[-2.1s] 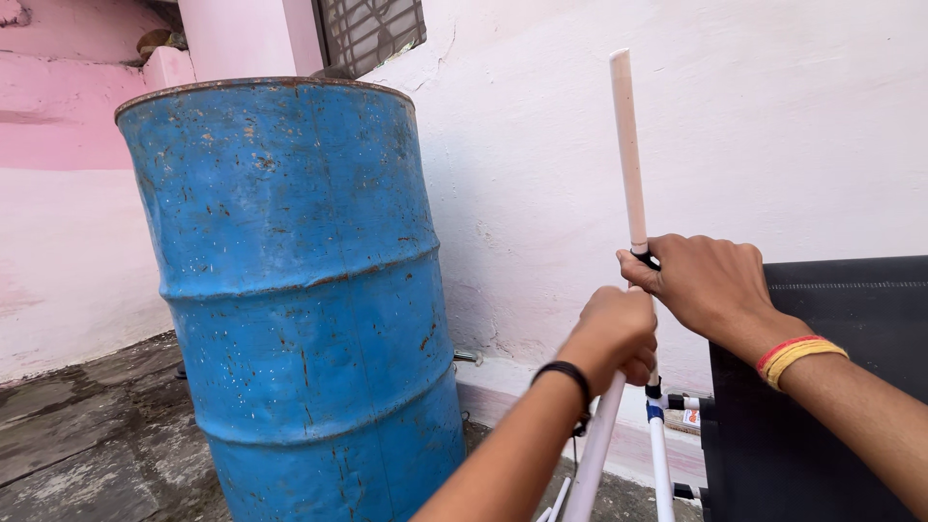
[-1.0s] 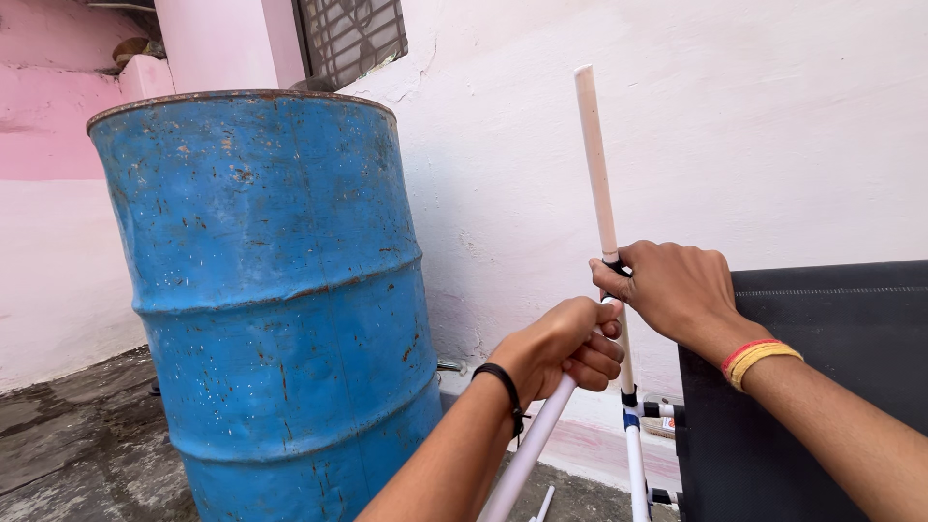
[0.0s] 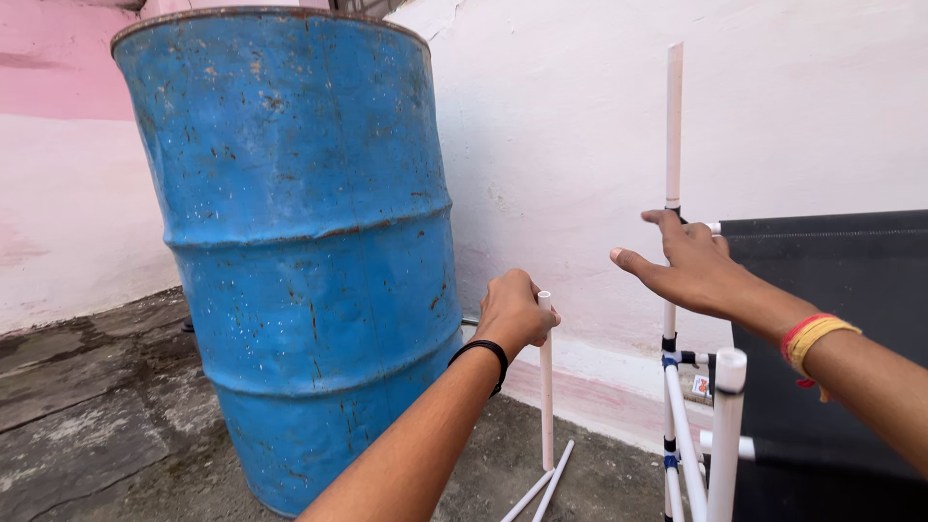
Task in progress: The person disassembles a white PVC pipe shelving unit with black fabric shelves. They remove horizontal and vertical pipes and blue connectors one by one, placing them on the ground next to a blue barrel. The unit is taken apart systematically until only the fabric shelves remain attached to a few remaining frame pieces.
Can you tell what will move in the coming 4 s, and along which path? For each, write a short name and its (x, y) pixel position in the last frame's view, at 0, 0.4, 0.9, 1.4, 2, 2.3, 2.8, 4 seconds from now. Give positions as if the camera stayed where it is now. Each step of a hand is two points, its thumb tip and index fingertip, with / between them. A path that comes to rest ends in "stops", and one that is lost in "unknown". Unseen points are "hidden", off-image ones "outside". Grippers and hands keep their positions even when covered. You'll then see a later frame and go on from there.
long white pipe: (547, 384) (508, 493) outside hidden hidden hidden hidden hidden
short white pipe: (674, 126) (674, 126) (674, 126) (674, 126) (674, 126) (674, 126) (674, 126) (710, 139)
left hand: (552, 318)/(538, 315) (480, 447)/(473, 441) outside (601, 337)/(598, 348) (700, 306)/(678, 318) (799, 321)/(780, 334) (684, 158)/(671, 165) (724, 227)/(717, 253)
right hand: (611, 259)/(647, 231) (631, 268)/(592, 313) (627, 328)/(622, 367) (657, 345)/(662, 366) (730, 252)/(752, 283) (853, 235)/(876, 305) (814, 197)/(798, 225) (669, 126)/(705, 149)

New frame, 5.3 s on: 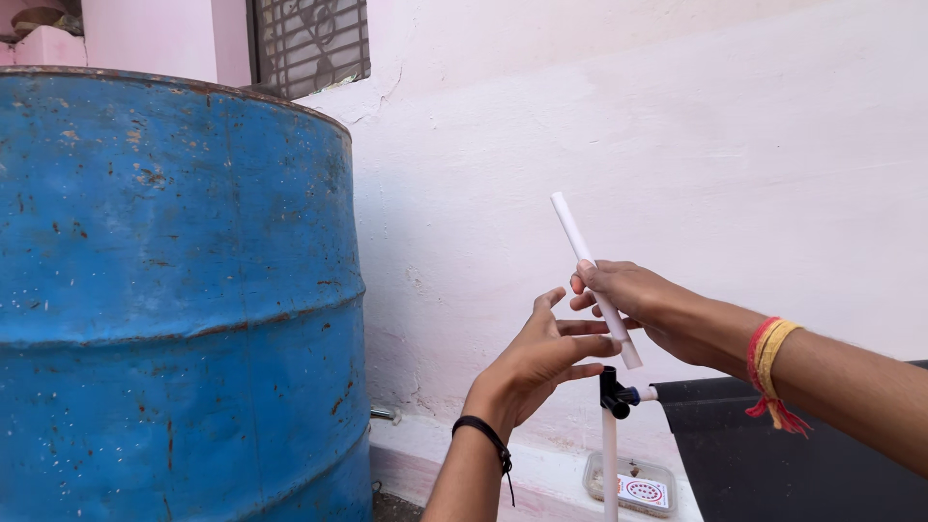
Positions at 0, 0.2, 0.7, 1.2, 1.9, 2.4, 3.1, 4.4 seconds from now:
short white pipe: (596, 280) (550, 298) hidden hidden hidden hidden hidden hidden
black fabric shelf: (798, 449) (798, 449) (798, 449) (798, 449) (798, 449) (798, 449) (835, 485) (815, 461)
left hand: (619, 352)/(554, 298) (585, 332)/(565, 308) outside outside (636, 355)/(635, 369) (618, 356)/(623, 379) (618, 362)/(618, 387) (632, 380)/(634, 407)
right hand: (580, 268)/(575, 305) (541, 304)/(543, 331) (588, 430)/(605, 400) (589, 428)/(594, 393) (640, 370)/(672, 396) (618, 372)/(657, 416) (634, 416)/(652, 429) (660, 372)/(675, 379)

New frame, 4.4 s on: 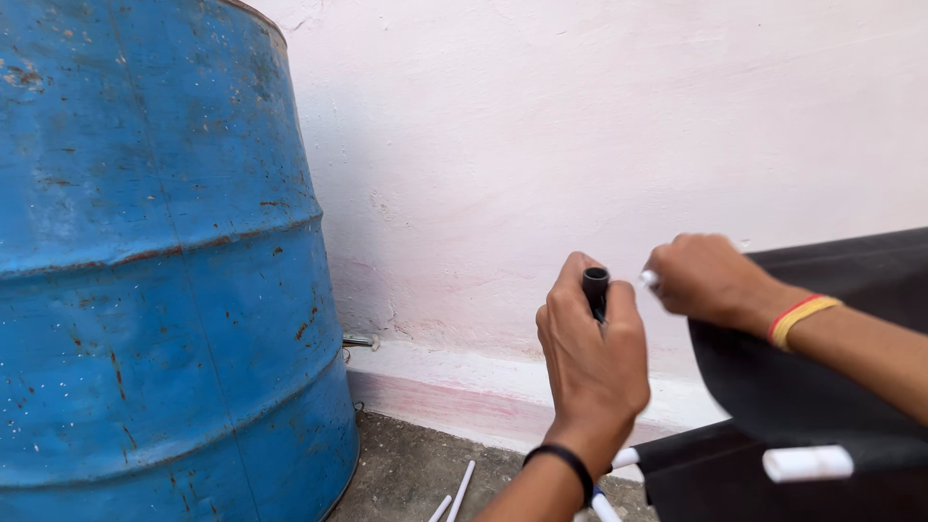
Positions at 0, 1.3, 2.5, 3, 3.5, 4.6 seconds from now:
black pipe connector: (594, 287) (627, 289) (611, 292) (601, 307) (573, 229) outside
black fabric shelf: (826, 348) (719, 440) stops
left hand: (623, 283)/(625, 311) (617, 353)/(624, 344) (640, 343)/(630, 372) (633, 356)/(622, 375) (617, 364)/(588, 371) outside
right hand: (657, 283)/(673, 288) (597, 282)/(617, 316) (584, 325)/(616, 335) (578, 326)/(609, 328) (527, 236)/(568, 245) (544, 427)/(547, 399)

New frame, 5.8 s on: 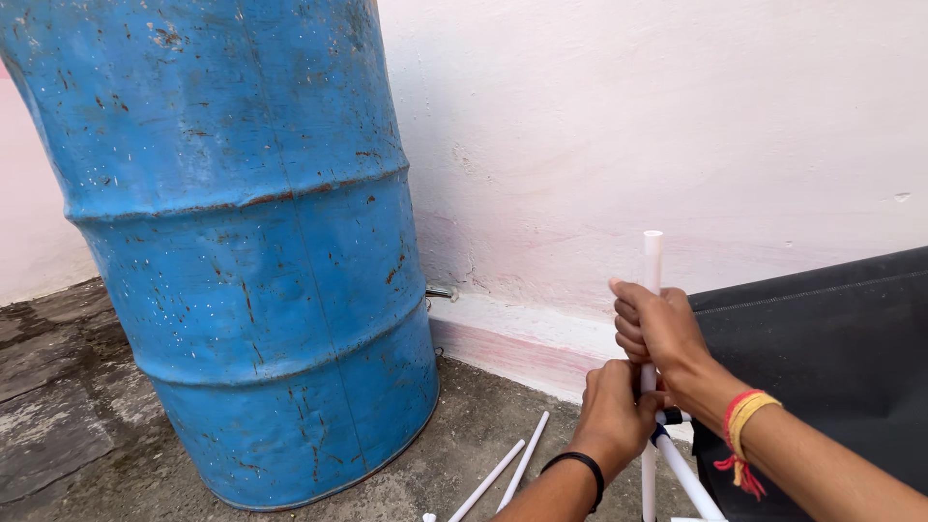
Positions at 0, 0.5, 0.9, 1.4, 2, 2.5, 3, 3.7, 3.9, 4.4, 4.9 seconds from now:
short white pipe: (651, 312) (668, 246) (493, 382) outside stops
white pipe with black tie: hidden hidden hidden hidden (716, 339) (716, 339) (716, 339) (767, 317) (805, 203) (516, 360) outside
left hand: (657, 396)/(658, 397) (666, 380)/(624, 318) (466, 420)/(458, 432) (451, 450)/(425, 413) (673, 432)/(663, 420) (682, 313)/(657, 310) (664, 327)/(701, 352) (681, 350)/(714, 381) (658, 330)/(708, 358) (495, 373)/(525, 380) (557, 488)/(524, 450)
right hand: (614, 280)/(647, 314) (656, 194)/(653, 252) (582, 340)/(608, 340) (592, 409)/(603, 395) (669, 375)/(687, 375) (695, 289)/(692, 318) (717, 268)/(674, 331) (704, 224)/(768, 289) (750, 128)/(782, 204) (624, 371)/(644, 365) (699, 454)/(710, 451)

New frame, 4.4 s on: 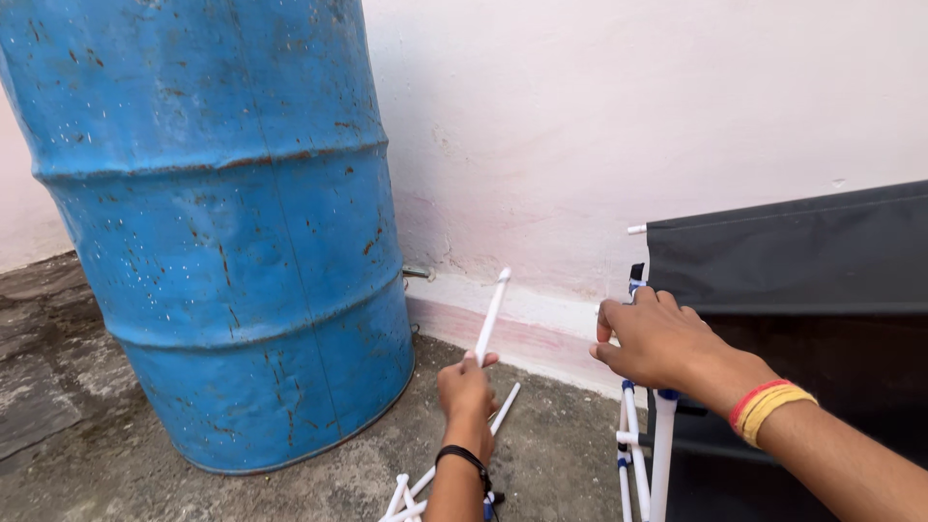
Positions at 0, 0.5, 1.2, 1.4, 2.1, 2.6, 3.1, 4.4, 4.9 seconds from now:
white pipe with black tie: (489, 331) outside stops
blue pipe connector: (667, 397) (667, 397) (667, 397) (667, 397) (685, 431) (682, 422) (702, 457) (680, 433) (710, 432)
left hand: (470, 352)/(498, 360) (527, 462)/(497, 428) (720, 443)/(722, 441) (718, 443)/(717, 431) (722, 437)/(710, 434) (708, 434)/(695, 438) (726, 450)/(697, 410) (707, 423)/(689, 443) (689, 386)/(667, 389)
right hand: (589, 343)/(607, 339) (655, 418)/(665, 417) (648, 417)/(649, 402) (643, 417)/(655, 411) (637, 417)/(655, 427) (640, 407)/(656, 416) (637, 436)/(678, 462) (648, 367)/(689, 389) (667, 339)/(661, 379)

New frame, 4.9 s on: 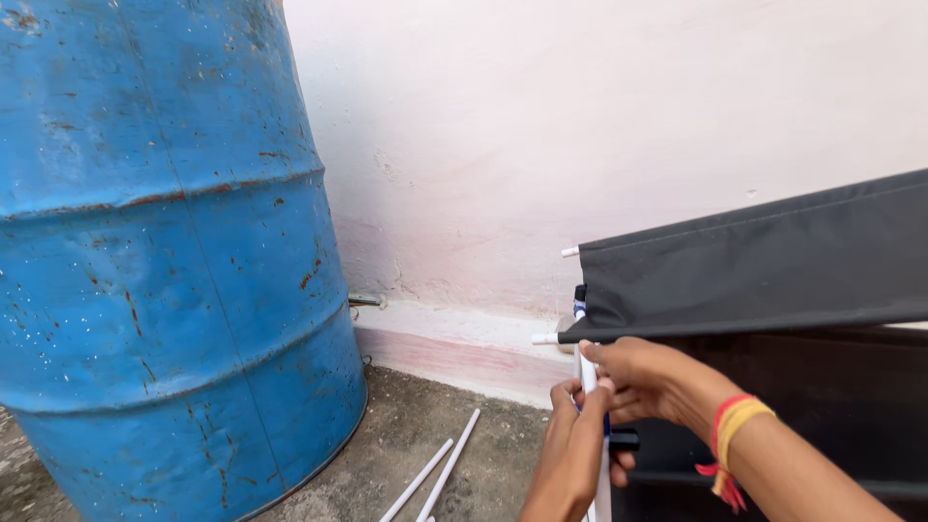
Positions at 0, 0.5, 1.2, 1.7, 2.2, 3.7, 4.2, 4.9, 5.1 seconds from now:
blue pipe connector: (616, 435) (610, 436) (601, 438) (580, 450) (558, 462) hidden (546, 441) outside hidden
left hand: (604, 388)/(588, 392) (603, 419)/(590, 406) (593, 383)/(600, 417) (511, 368)/(565, 410) (610, 427)/(589, 476) (585, 439)/(535, 431) (558, 450)/(569, 430) outside outside
right hand: (586, 342)/(584, 382) (578, 357)/(577, 351) (608, 411)/(579, 435) (558, 460)/(559, 492) (541, 479)/outside (553, 462)/(569, 511) (537, 434)/(546, 472) (562, 440)/(547, 498) (569, 487)/(559, 499)

